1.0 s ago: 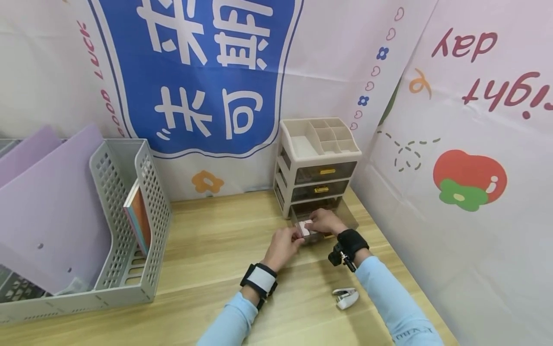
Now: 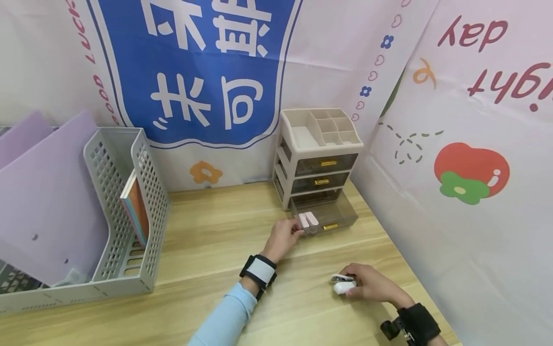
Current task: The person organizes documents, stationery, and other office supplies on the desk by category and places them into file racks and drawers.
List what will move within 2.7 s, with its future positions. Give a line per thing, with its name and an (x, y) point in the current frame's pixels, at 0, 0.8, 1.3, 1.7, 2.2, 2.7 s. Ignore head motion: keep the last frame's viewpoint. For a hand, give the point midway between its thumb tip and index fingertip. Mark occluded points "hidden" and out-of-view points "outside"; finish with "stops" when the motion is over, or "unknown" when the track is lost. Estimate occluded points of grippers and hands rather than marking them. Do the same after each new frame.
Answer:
small white stapler: (344, 284) (327, 210) (317, 218) stops
left hand: (295, 232) (294, 232) (295, 232) (294, 232) (289, 183) (291, 155)
right hand: (333, 284) (321, 203) (307, 212) (307, 213) (337, 215) (325, 223)

